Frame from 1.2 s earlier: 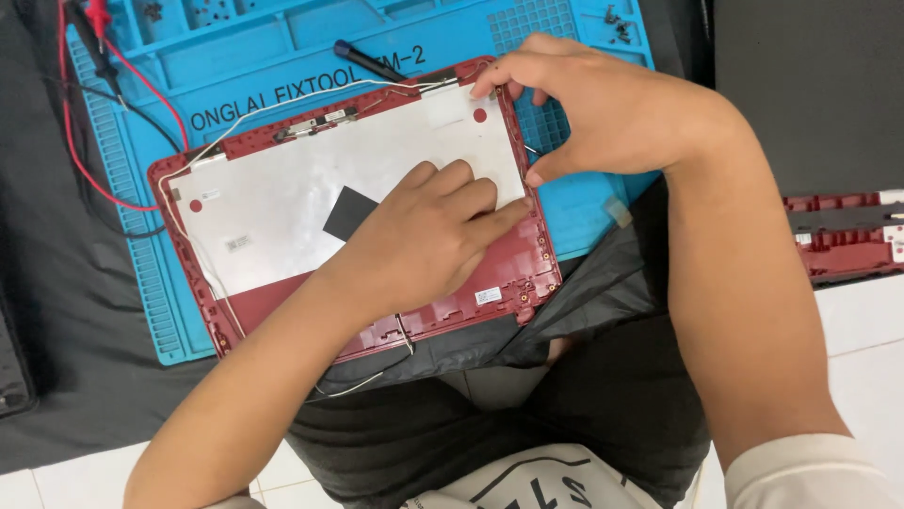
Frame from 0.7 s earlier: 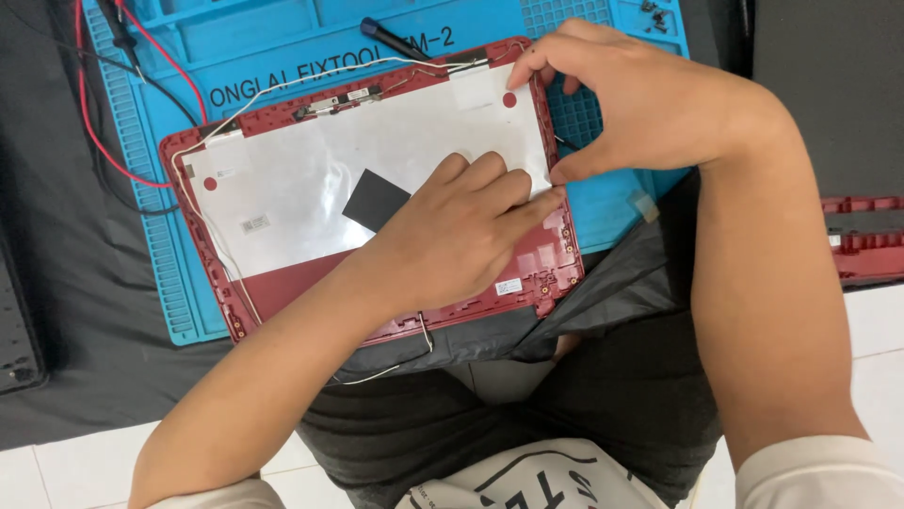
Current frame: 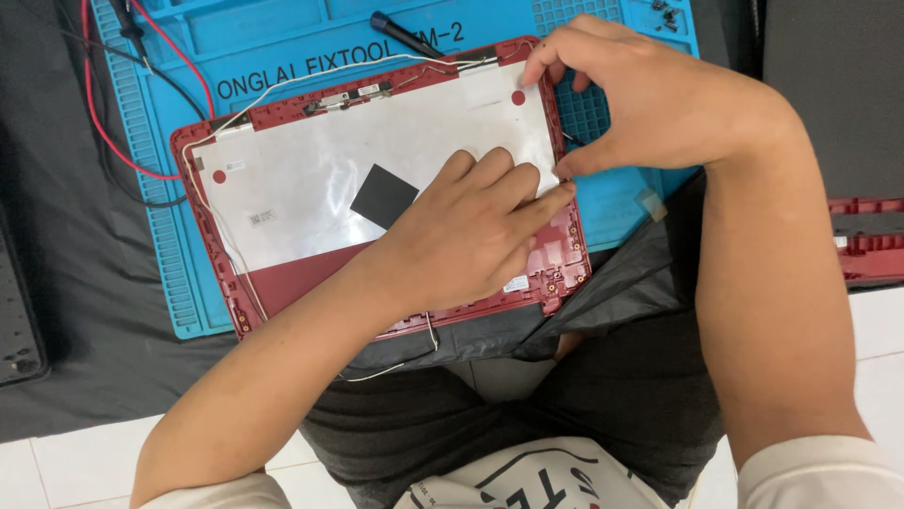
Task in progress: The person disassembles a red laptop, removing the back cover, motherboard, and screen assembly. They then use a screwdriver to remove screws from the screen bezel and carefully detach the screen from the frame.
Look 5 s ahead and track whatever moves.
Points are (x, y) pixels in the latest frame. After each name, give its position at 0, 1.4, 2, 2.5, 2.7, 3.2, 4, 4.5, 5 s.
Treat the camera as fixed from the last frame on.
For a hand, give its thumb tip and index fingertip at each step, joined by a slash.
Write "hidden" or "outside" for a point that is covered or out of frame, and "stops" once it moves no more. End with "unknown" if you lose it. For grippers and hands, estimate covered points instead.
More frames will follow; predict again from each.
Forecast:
red laptop screen back cover with silver foil lining: (381, 195) (374, 193) (378, 192) (380, 194) (382, 197) (391, 200) (396, 198) stops
left hand: (521, 246)/(566, 190) (503, 221)/(542, 196) (512, 228)/(561, 193) (520, 225)/(541, 198) (517, 224)/(521, 212) (532, 234)/(548, 211) (549, 238)/(559, 217) (533, 240)/(552, 213) (551, 251)/(562, 231)
right hand: (571, 176)/(535, 89) (575, 178)/(534, 94) (576, 176)/(538, 92) (575, 176)/(541, 88) (571, 181)/(536, 84) (565, 179)/(537, 79) (582, 190)/(536, 91) (587, 206)/(531, 81) (574, 200)/(534, 82)

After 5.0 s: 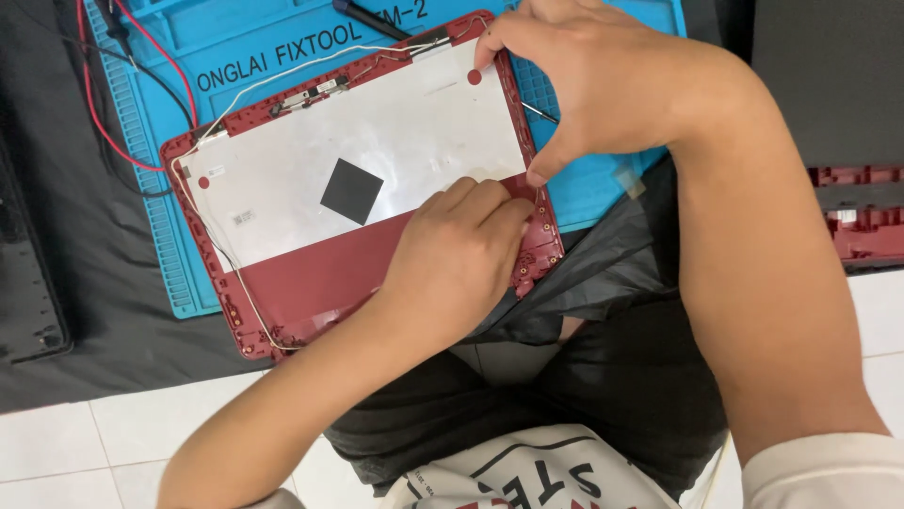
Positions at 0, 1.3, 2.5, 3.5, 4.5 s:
red laptop screen back cover with silver foil lining: (362, 189) (356, 192) (344, 204) (353, 249) (358, 242)
left hand: (515, 234)/(524, 213) (515, 231)/(516, 221) (509, 270)/(521, 221) (526, 294)/(535, 258) (514, 304)/(531, 251)
right hand: (542, 181)/(487, 62) (534, 186)/(480, 67) (526, 189)/(468, 65) (540, 221)/(494, 107) (542, 227)/(536, 186)

